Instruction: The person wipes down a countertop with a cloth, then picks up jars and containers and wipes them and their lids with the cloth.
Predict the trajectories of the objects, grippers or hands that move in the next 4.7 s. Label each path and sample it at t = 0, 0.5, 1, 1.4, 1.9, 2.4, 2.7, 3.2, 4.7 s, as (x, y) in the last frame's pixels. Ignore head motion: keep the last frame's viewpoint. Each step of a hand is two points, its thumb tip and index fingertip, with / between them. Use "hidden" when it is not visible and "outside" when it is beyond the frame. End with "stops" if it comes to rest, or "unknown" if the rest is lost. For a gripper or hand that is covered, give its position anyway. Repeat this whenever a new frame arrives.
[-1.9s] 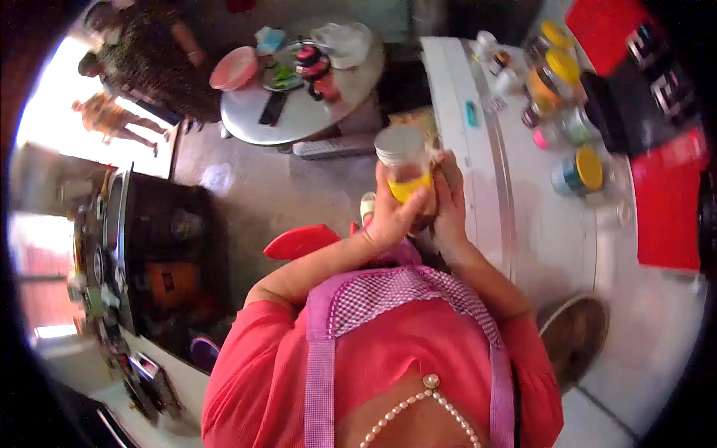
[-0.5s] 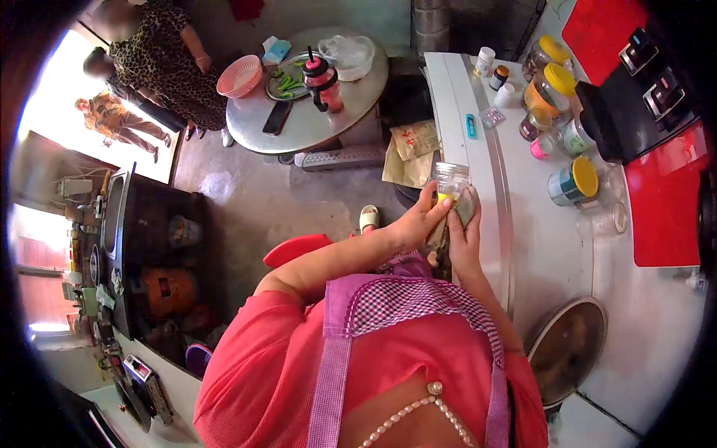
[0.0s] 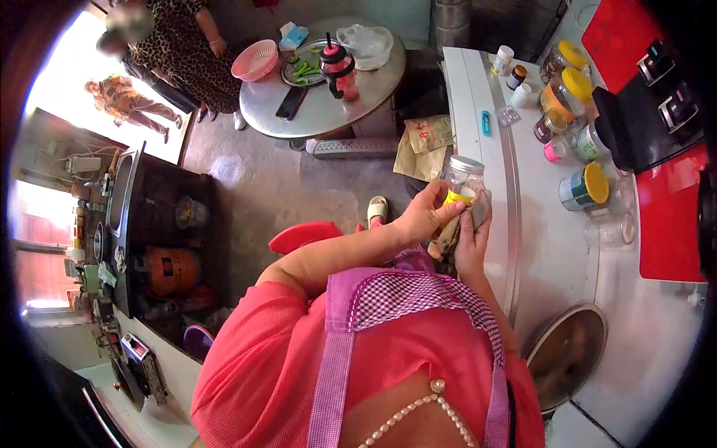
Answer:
small glass jar with yellow label and silver lid: (462, 185) (454, 185) (468, 176) (499, 154) (516, 142) stops
beige cleaning cloth: (464, 222) (463, 213) (517, 226) (509, 240) (513, 227) (503, 218) (479, 216) (460, 215) (486, 239)
blue tub with yellow lid: (585, 187) (585, 187) (585, 187) (585, 187) (585, 187) (585, 187) (578, 188) (562, 188) (548, 169)
left hand: (460, 203)/(456, 188) (450, 195)/(452, 187) (473, 179)/(459, 169) (501, 174)/(489, 144) (514, 168)/(499, 131) (514, 188)/(520, 200) (486, 190)/(500, 204) (462, 178)/(479, 199) (496, 238)/(496, 222)
right hand: (465, 212)/(481, 193) (456, 218)/(475, 197) (519, 224)/(538, 211) (479, 256)/(496, 235) (495, 246)/(509, 224) (526, 214)/(536, 189) (576, 183)/(597, 160) (553, 201)/(574, 166) (611, 229)/(624, 227)

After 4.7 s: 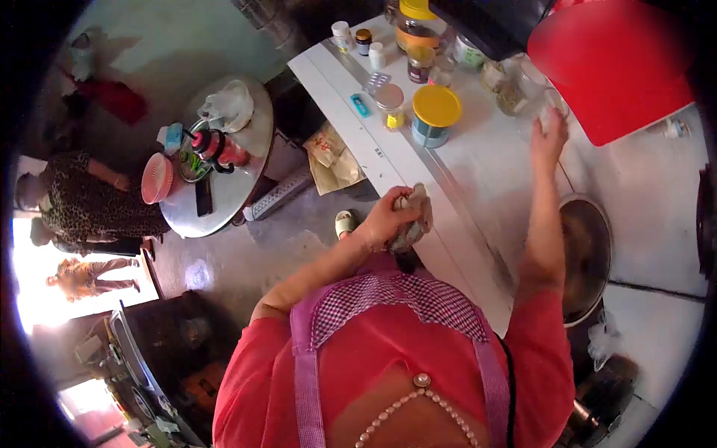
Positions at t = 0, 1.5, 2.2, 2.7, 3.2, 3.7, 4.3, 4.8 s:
beige cleaning cloth: (411, 217) (400, 224) (377, 220) (375, 227) (397, 227) (405, 209) (369, 177) (374, 223)
tall empty clear plastic jar: (544, 114) (417, 153) (417, 153) (417, 153) (417, 153) (417, 155) (383, 127) (384, 127)
clear plastic jar with greenish seeds: (519, 92) (519, 92) (516, 100) (476, 145) (460, 147) (456, 148) (419, 154) (420, 154)
left hand: (418, 212)/(413, 194) (411, 213)/(406, 201) (387, 212)/(378, 199) (385, 212)/(376, 200) (408, 220)/(400, 203) (431, 197)/(381, 160) (391, 169)/(351, 128) (385, 205)/(378, 191)
right hand: (536, 116)/(549, 105) (453, 133)/(461, 106) (520, 88)/(528, 64) (483, 141)/(478, 98) (463, 158)/(469, 110) (456, 168)/(462, 116) (414, 177)/(420, 126) (497, 70)/(513, 52)

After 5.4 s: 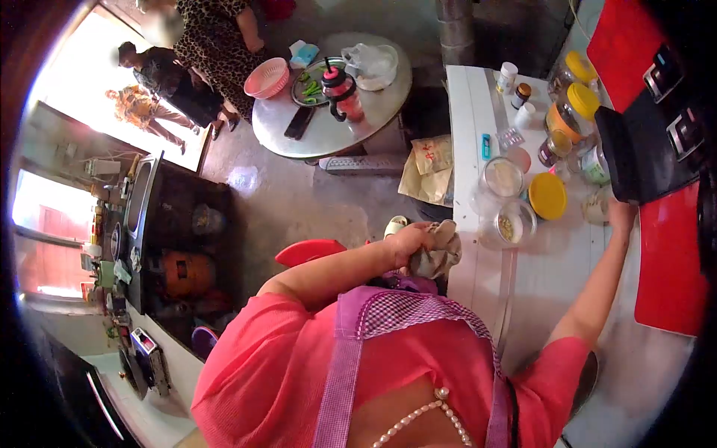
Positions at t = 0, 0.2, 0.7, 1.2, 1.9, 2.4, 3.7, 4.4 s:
beige cleaning cloth: (436, 250) (433, 250) (408, 243) (417, 241) (429, 244) (429, 238) (438, 259) (428, 262)
clear plastic jar with pale chunks: (599, 208) (596, 206) (592, 205) (551, 254) (549, 246) stops
jar with black lid and white-green label: (595, 165) (595, 165) (595, 165) (595, 165) (595, 165) (596, 166) (543, 294) (520, 312)
left hand: (433, 248)/(446, 231) (428, 247)/(442, 230) (408, 238)/(418, 221) (414, 242)/(431, 222) (425, 240)/(441, 220) (431, 215)/(438, 212) (447, 240)/(451, 235) (438, 244)/(443, 237)
right hand: (612, 195)/(624, 185) (603, 209)/(617, 196) (609, 194)/(623, 192) (547, 257)/(569, 247) (558, 265)/(579, 259) (601, 172)/(617, 162) (538, 298)/(573, 280) (540, 279)/(563, 254)

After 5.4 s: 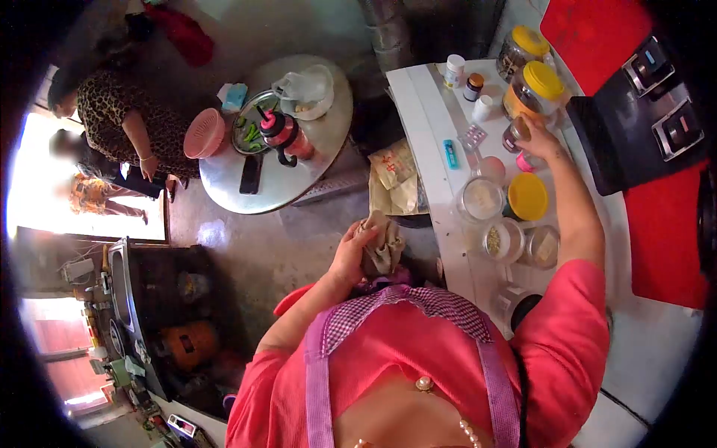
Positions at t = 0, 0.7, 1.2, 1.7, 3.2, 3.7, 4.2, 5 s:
beige cleaning cloth: (382, 244) (393, 217) (395, 213) (402, 213) (396, 215) (406, 251) (422, 289) (413, 246)
small dark jar with gold lid: (516, 136) (485, 131) (473, 120) stops
small clear jar with pink label: (528, 161) (502, 154) (489, 146) (486, 146) (493, 139) stops
large yellow-lidded jar with orange label: (533, 94) (533, 94) (533, 94) (533, 94) (532, 101) (549, 138) (581, 243) (577, 286)
left hand: (375, 228)/(377, 219) (388, 200)/(388, 193) (389, 194)/(392, 191) (396, 197)/(400, 190) (388, 198)/(389, 193) (401, 235)/(404, 228) (419, 271)/(425, 263) (382, 224)/(407, 215)
right hand: (519, 146)/(523, 110) (488, 138)/(486, 105) (479, 135)/(477, 97) (485, 139)/(480, 100) (526, 91)/(545, 67) (552, 162)/(581, 139) (590, 244)/(619, 220) (527, 323)/(530, 295)

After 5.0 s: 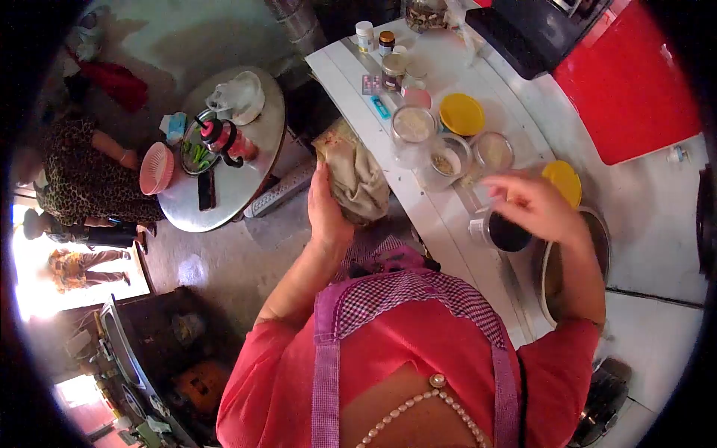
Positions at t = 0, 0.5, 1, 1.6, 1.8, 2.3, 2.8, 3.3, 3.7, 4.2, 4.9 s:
beige cleaning cloth: (355, 179) (337, 57) (416, 65) (443, 110) (436, 106) (423, 101) (379, 92) (390, 111) (394, 96) (433, 45) (467, 71)
thin clear plastic bag with food: (467, 34) (467, 34) (467, 34) (471, 32) (465, 38) outside (277, 125) (260, 117) (258, 111) (261, 99) (261, 99)
left hand: (317, 165)/(341, 153) (311, 48)/(330, 36) (435, 26)/(436, 24) (464, 28)/(470, 20) (461, 30)/(462, 25) (325, 0)/(325, 3) (261, 120)/(265, 119) (257, 109)/(260, 109) (268, 96)/(271, 101) (293, 74)/(283, 77) outside
right hand: (499, 211)/(488, 182) (342, 92)/(337, 47) (430, 52)/(439, 49) (453, 107)/(477, 110) (448, 105)/(472, 104) (442, 93)/(456, 89) (397, 77)/(406, 73) (404, 105)/(416, 97) (407, 90)/(428, 80) (437, 41)/(448, 31) (439, 75)/(449, 73)

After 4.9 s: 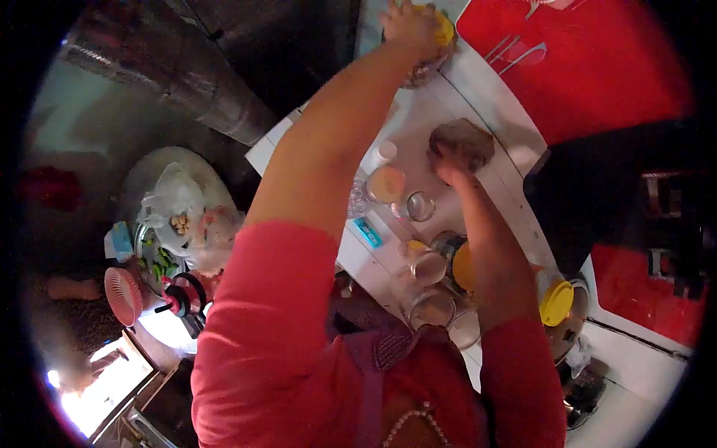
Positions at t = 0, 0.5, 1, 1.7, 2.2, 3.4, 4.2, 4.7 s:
beige cleaning cloth: (463, 146) (463, 142) (463, 139) (403, 55) (408, 69) (413, 55) (446, 91) (364, 85)
large yellow-lidded jar with dark dried goods: (426, 47) (383, 51) (322, 63) (264, 179) (277, 169) stops

